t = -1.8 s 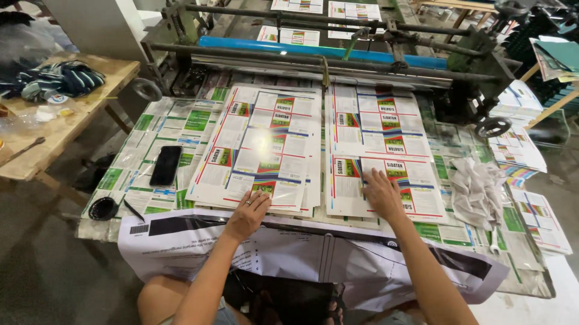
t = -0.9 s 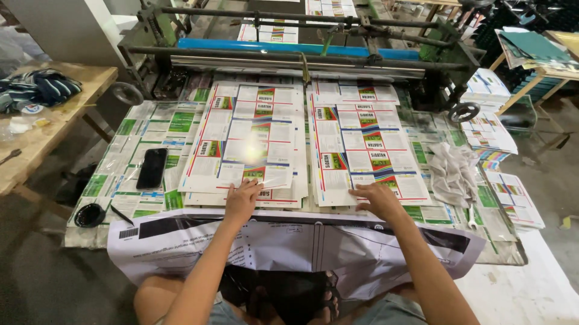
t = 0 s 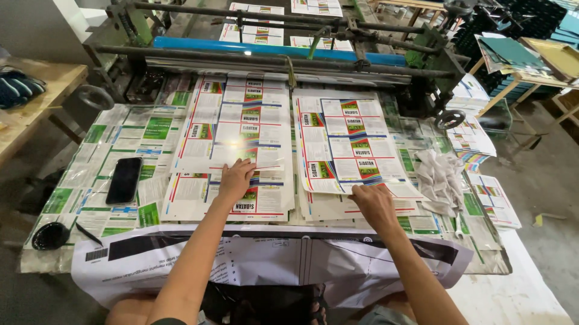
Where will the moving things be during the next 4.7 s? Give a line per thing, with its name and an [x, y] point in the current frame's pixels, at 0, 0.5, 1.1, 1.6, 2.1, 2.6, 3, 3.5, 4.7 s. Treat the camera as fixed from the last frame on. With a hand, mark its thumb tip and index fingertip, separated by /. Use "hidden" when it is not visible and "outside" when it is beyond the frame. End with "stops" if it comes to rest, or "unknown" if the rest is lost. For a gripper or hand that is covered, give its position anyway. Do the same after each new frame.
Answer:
printed label sheet: [237, 117] [252, 37] stops
printed label sheet: [226, 197] [233, 178] [232, 165] [231, 153] [231, 153] [226, 154] [231, 153] [232, 151] [239, 112]
printed label sheet: [351, 144] [354, 148] [349, 136] [346, 125] [344, 116] [324, 38] stops
printed label sheet: hidden hidden [354, 197] [354, 197] [354, 197] [360, 181] [356, 170] [358, 162] [357, 139]
left hand: [251, 172]/[255, 165] [253, 190]/[252, 176] [256, 223]/[250, 204] [251, 216]/[251, 207] [245, 213]/[247, 209] [232, 195]/[230, 196] [242, 210]/[240, 200] [238, 194]/[236, 183] [255, 160]/[254, 154]
right hand: [351, 196]/[357, 196] [348, 209]/[344, 202] [341, 192]/[338, 183] [338, 176]/[335, 168] [333, 187]/[332, 170] [340, 211]/[336, 200] [340, 208]/[347, 207] [353, 191]/[351, 187] [349, 207]/[348, 193]

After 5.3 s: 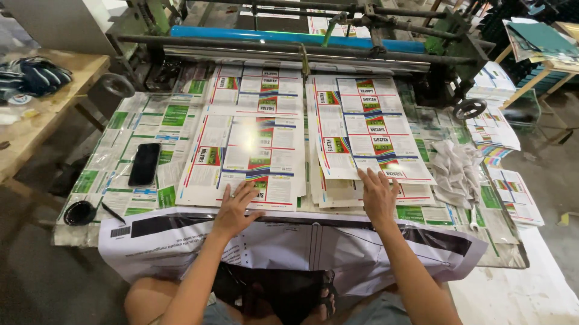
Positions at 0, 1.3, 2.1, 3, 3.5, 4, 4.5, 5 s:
printed label sheet: [242, 160] [246, 144] [247, 143] [248, 135] [249, 113] [250, 100] [252, 92] [270, 18]
printed label sheet: hidden hidden hidden hidden [240, 173] [240, 173] [240, 173] [247, 158]
printed label sheet: [368, 129] [333, 9] stops
printed label sheet: [375, 192] [376, 168] [367, 146] [370, 144] [369, 135] [362, 126] [369, 129] [374, 134]
left hand: [263, 213]/[256, 191] [252, 202]/[252, 195] [258, 185]/[255, 183] [263, 189]/[267, 177] [265, 166]/[268, 158] [268, 155]/[270, 146] [268, 157]/[268, 146] [268, 208]/[262, 184]
right hand: [364, 183]/[359, 170] [354, 213]/[348, 188] [358, 194]/[370, 197] [355, 204]/[350, 190] [362, 201]/[359, 186] [363, 198]/[361, 183] [363, 198]/[362, 184] [365, 192]/[362, 181]

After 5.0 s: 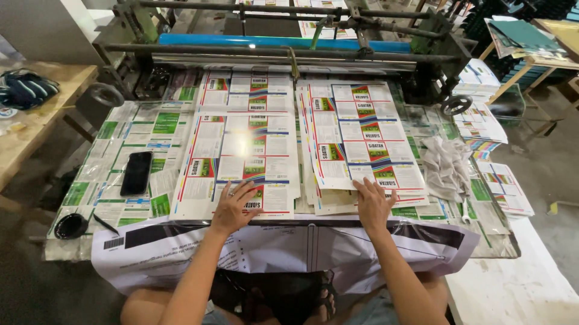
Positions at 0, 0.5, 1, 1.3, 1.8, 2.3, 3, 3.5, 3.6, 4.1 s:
printed label sheet: [237, 165] [235, 148] [235, 144] [236, 151] [233, 162] [240, 147] [239, 112] [243, 100] [242, 97] [261, 23]
printed label sheet: [362, 135] [355, 114] [351, 103] [318, 23] stops
printed label sheet: hidden [368, 181] [368, 181] [365, 168] [365, 156] [365, 142] [357, 132] [353, 128] [354, 129] [361, 143]
left hand: [263, 213]/[255, 190] [266, 219]/[257, 193] [264, 213]/[258, 194] [262, 210]/[260, 197] [256, 192]/[254, 189] [256, 189]/[255, 185] [261, 162]/[259, 159] [263, 149]/[262, 145] [263, 153]/[261, 147] [262, 225]/[256, 198]
right hand: [359, 192]/[355, 181] [357, 171]/[352, 160] [350, 157]/[348, 144] [341, 212]/[341, 182] [361, 191]/[358, 189] [354, 198]/[353, 189] [351, 199]/[349, 187] [352, 199]/[349, 186] [352, 199]/[349, 186] [358, 187]/[353, 178]

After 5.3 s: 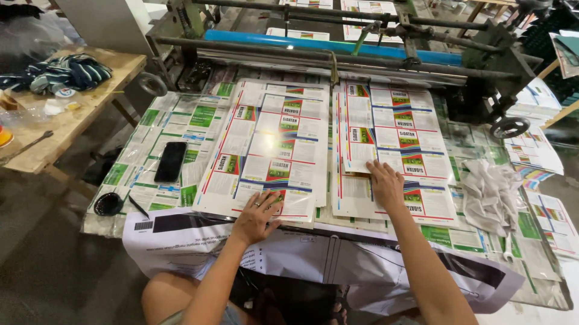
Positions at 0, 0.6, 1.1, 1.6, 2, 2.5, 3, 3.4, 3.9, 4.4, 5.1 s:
printed label sheet: [269, 155] [261, 160] [264, 159] [278, 146] [283, 124] [288, 107] [287, 93] [316, 19] stops
printed label sheet: hidden hidden hidden [256, 202] [256, 202] [256, 202] [261, 177] [257, 178] [262, 162] [265, 150] [267, 145]
printed label sheet: [394, 129] [382, 25] stops
printed label sheet: [396, 200] [395, 185] [394, 166] [400, 158] [401, 152] [403, 147] [403, 148] [399, 157] [387, 161] [389, 140] [391, 118]
left hand: [281, 221]/[282, 201] [279, 220]/[281, 204] [275, 181]/[276, 172] [284, 196]/[288, 186] [287, 176]/[290, 168] [293, 165]/[295, 155] [299, 178]/[300, 162] [278, 238]/[275, 202] [275, 222]/[279, 200] [282, 214]/[276, 195] [282, 210]/[278, 191]
right hand: [372, 175]/[368, 162] [355, 219]/[365, 189] [383, 199]/[382, 195] [379, 216]/[379, 212] [379, 213]/[380, 203] [381, 211]/[381, 199] [382, 210]/[383, 199] [382, 210]/[381, 196] [377, 208]/[375, 196] [373, 194]/[370, 181] [375, 171]/[371, 157]

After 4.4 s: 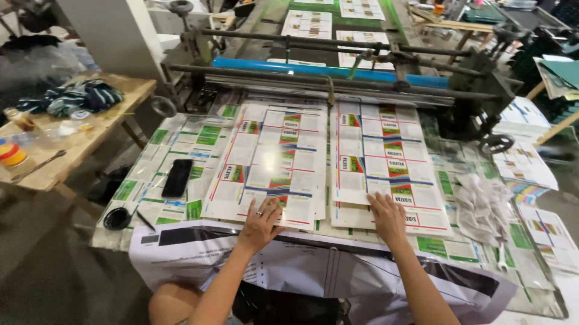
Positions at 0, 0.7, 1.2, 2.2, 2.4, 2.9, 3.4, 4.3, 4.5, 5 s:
printed label sheet: [269, 165] [271, 160] [272, 160] [270, 164] [269, 163] [272, 161] [272, 159] [277, 137] [278, 130] [282, 119]
printed label sheet: [385, 153] [386, 131] [370, 59] stops
printed label sheet: [391, 219] [391, 219] [395, 188] [390, 171] [390, 171] [391, 165] stops
left hand: [285, 228]/[280, 209] [286, 223]/[281, 205] [283, 222]/[284, 208] [282, 222]/[283, 208] [282, 222]/[283, 208] [283, 220]/[284, 208] [276, 208]/[277, 199] [289, 189]/[293, 180] [290, 180]/[295, 171] [296, 183]/[297, 171]
right hand: [373, 207]/[370, 194] [374, 185]/[370, 172] [371, 230]/[368, 204] [381, 227]/[370, 210] [380, 228]/[371, 212] [379, 211]/[382, 209] [392, 199]/[391, 193] [377, 224]/[377, 209] stops

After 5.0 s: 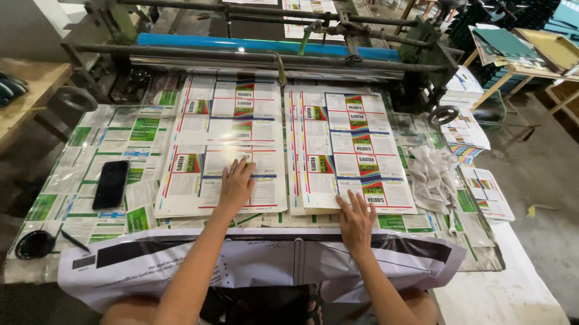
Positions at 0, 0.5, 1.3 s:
printed label sheet: [228, 110] [224, 96] [224, 96]
printed label sheet: [220, 182] [209, 178] [212, 160]
printed label sheet: [355, 149] [349, 150] [342, 130]
left hand: [253, 179]/[253, 165] [237, 222]/[235, 205] [234, 219]/[235, 206]
right hand: [341, 211]/[338, 197] [339, 210]/[331, 195] [332, 182]/[327, 168]

